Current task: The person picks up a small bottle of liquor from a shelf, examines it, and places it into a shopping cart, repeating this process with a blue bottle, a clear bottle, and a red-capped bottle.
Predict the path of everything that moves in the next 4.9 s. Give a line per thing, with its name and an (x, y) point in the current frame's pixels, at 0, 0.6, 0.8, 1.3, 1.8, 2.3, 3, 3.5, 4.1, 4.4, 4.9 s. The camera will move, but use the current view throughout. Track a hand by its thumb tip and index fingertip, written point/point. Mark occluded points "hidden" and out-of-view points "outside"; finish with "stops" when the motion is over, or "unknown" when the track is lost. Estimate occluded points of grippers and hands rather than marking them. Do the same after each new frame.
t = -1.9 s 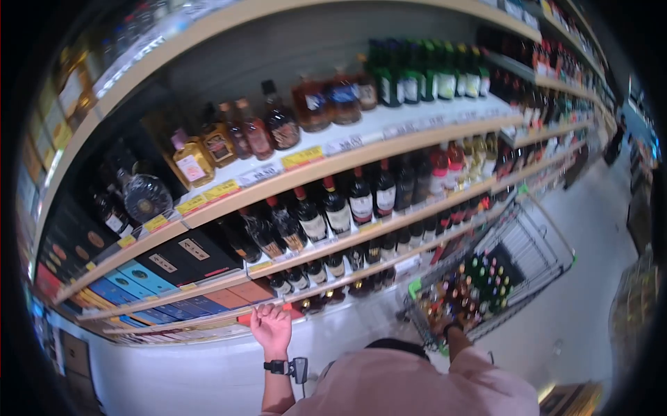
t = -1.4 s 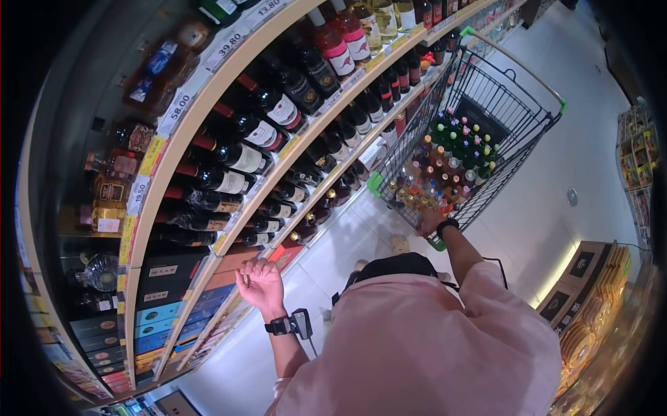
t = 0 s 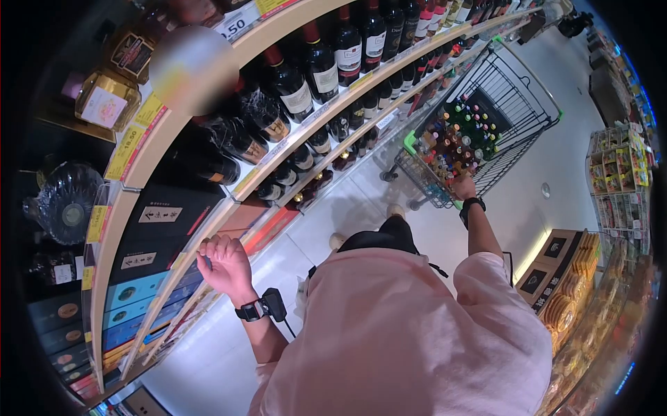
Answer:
small clear liquor bottle with blue cap: hidden hidden hidden hidden hidden hidden hidden hidden (159, 215) (172, 213) (188, 228)
left hand: (200, 255)/(203, 254) (187, 264)/(186, 257) (177, 272)/(179, 271) (165, 290)/(162, 288) (160, 309)/(159, 307) (160, 326)/(158, 323) (157, 328)/(154, 323) (157, 285)/(160, 284) (155, 233)/(173, 206) (171, 232)/(191, 207) (211, 247)/(195, 226)
right hand: (452, 182)/(451, 184) (442, 41)/(440, 41) unknown

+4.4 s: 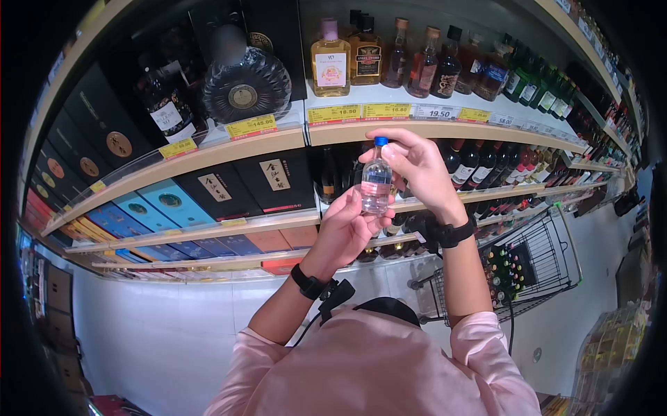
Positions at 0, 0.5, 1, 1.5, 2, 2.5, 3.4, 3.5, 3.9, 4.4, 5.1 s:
small clear liquor bottle with blue cap: (376, 179) (368, 196) (350, 202) (359, 204) (362, 209) (360, 212) (362, 210) (365, 209) (372, 207) (377, 207) (425, 241)
left hand: (354, 188)/(378, 187) (368, 220)/(355, 201) (348, 227)/(336, 205) (337, 218)/(349, 215) (343, 222)/(357, 216) (339, 221)/(361, 217) (358, 235)/(353, 216) (355, 232)/(360, 216) (354, 222)/(368, 210) (369, 229)/(368, 213) (405, 240)/(416, 239)
right hand: (382, 149)/(370, 137) (379, 167)/(365, 157) (358, 176)/(347, 168) (373, 177)/(358, 167) (372, 184)/(367, 172) (368, 184)/(361, 175) (369, 181)/(357, 175) (373, 184)/(360, 178) (377, 180)/(369, 173) (386, 181)/(375, 173) (433, 226)/(434, 230)

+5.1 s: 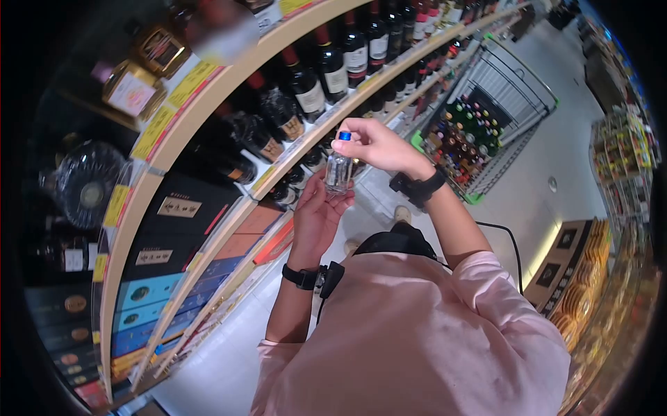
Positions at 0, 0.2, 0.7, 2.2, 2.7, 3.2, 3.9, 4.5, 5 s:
small clear liquor bottle with blue cap: (340, 166) (364, 169) (475, 133) hidden hidden hidden hidden hidden (423, 156)
left hand: (318, 181)/(332, 169) (340, 173)/(352, 166) (352, 145)/(365, 148) (387, 141)/(397, 138) (389, 145)/(398, 144) (398, 140)/(407, 140) (404, 143)/(413, 143) (399, 145)/(408, 144) (396, 137)/(404, 141)
right hand: (335, 148)/(342, 148) (370, 152)/(377, 154) (486, 126)/(487, 131) (416, 162)/(412, 163) (412, 164)/(405, 162) (419, 168)/(415, 171) (420, 162)/(413, 156) (417, 163)/(415, 161) (432, 156)/(429, 156)

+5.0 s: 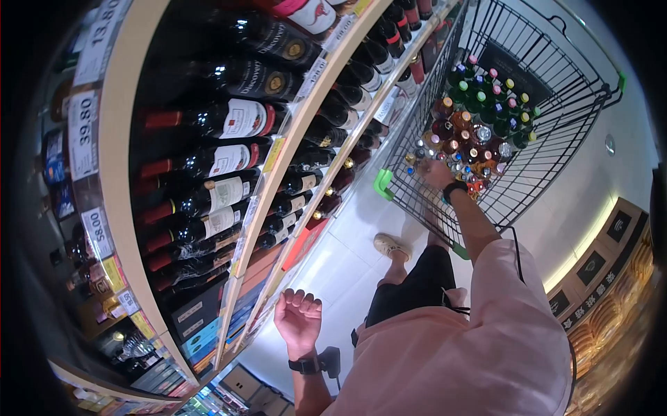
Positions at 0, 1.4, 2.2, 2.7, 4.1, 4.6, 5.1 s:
left hand: (282, 294)/(288, 303) (231, 355)/(240, 363) (200, 371)/(202, 374) (203, 388)/(203, 388) (196, 386)/(196, 386) (201, 389)/(201, 389) (202, 391)/(202, 391)
right hand: (424, 172)/(423, 169) (373, 237)/(372, 234) (141, 312)/(144, 305) unknown

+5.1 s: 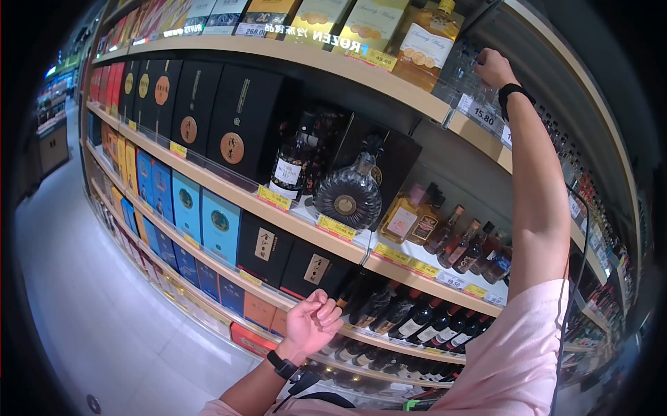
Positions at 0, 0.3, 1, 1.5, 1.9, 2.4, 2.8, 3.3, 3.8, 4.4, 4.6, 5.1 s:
small clear liquor bottle with blue cap: (470, 75) (478, 72) (475, 198) (395, 315) (405, 318) (405, 316) (398, 318) (395, 325) (393, 332) (396, 338) (394, 341) (399, 342)
left hand: (318, 303)/(320, 303) (325, 309)/(326, 307) (363, 315)/(377, 310) (376, 314)/(386, 313) (386, 319)/(395, 324) (390, 324)/(394, 321) (375, 318)/(386, 325) (380, 335)/(381, 327) (375, 333)/(385, 330) (374, 334)/(390, 343) (372, 336)/(391, 350) (385, 351)/(383, 345)
right hand: (475, 66)/(478, 62) (487, 58)/(488, 55) (500, 164)/(492, 170) (414, 290)/(407, 290) (422, 304)/(416, 296) (418, 319)/(413, 308) (411, 325)/(407, 308) (408, 325)/(400, 314) (412, 322)/(410, 308) (413, 326)/(413, 316) (415, 326)/(411, 319) (418, 330)/(411, 321)

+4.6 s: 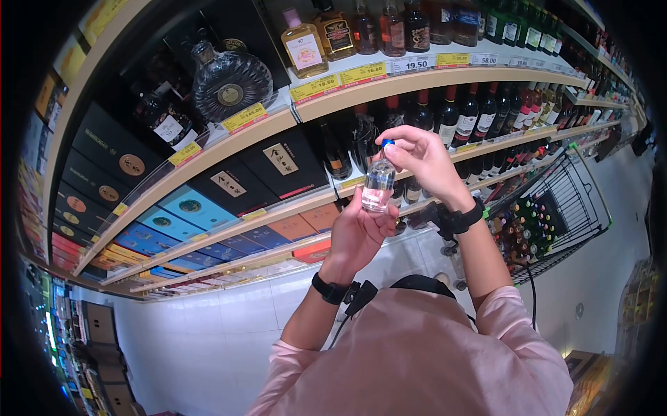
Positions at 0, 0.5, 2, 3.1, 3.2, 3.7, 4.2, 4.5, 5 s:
small clear liquor bottle with blue cap: (379, 180) (390, 176) (502, 190) (513, 219) (510, 223) (488, 242) hidden hidden hidden
left hand: (354, 190)/(387, 192) (382, 196)/(380, 188) (490, 206)/(483, 187) (510, 191)/(510, 192) (509, 191)/(509, 192) (502, 188)/(501, 190) (499, 198)/(499, 201) (504, 200)/(503, 202) (500, 203)/(499, 205)
right hand: (388, 147)/(378, 141) (398, 149)/(384, 143) (507, 177)/(504, 184) (518, 220)/(518, 224) (514, 224)/(514, 227) (488, 245)/(490, 245) (483, 243)/(479, 244) (478, 246)/(474, 247) (478, 246)/(473, 243)

